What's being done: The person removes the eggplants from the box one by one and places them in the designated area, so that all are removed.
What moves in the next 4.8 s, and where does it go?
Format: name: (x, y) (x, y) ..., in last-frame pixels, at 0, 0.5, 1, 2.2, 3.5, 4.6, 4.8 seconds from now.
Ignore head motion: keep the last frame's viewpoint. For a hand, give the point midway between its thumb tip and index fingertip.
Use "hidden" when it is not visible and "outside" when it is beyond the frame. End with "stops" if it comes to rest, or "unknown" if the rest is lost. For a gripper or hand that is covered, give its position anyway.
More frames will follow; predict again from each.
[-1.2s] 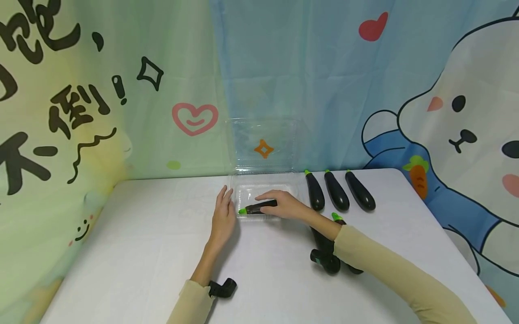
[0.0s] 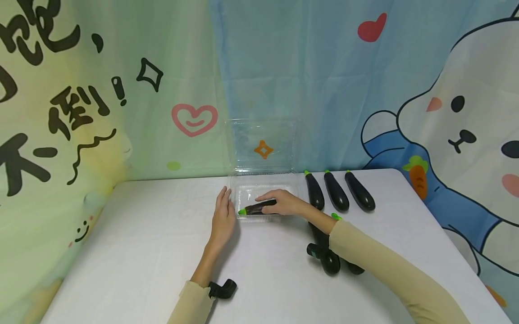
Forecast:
dark purple eggplant with green stem: (265, 207) (265, 208) (264, 208) (280, 207) (305, 218) (322, 226) (323, 225)
right hand: (265, 204) (266, 205) (265, 207) (280, 205) (305, 214) (320, 223) (321, 221)

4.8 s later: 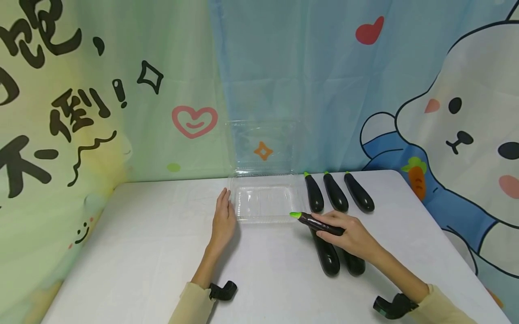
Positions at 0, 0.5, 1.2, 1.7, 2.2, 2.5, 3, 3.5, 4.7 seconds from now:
dark purple eggplant with green stem: (322, 226) (324, 226) (329, 228) (333, 230) (336, 230) (335, 232) (340, 230) (351, 229) (388, 244)
right hand: (320, 222) (324, 220) (328, 221) (332, 223) (334, 223) (332, 227) (337, 224) (350, 220) (382, 229)

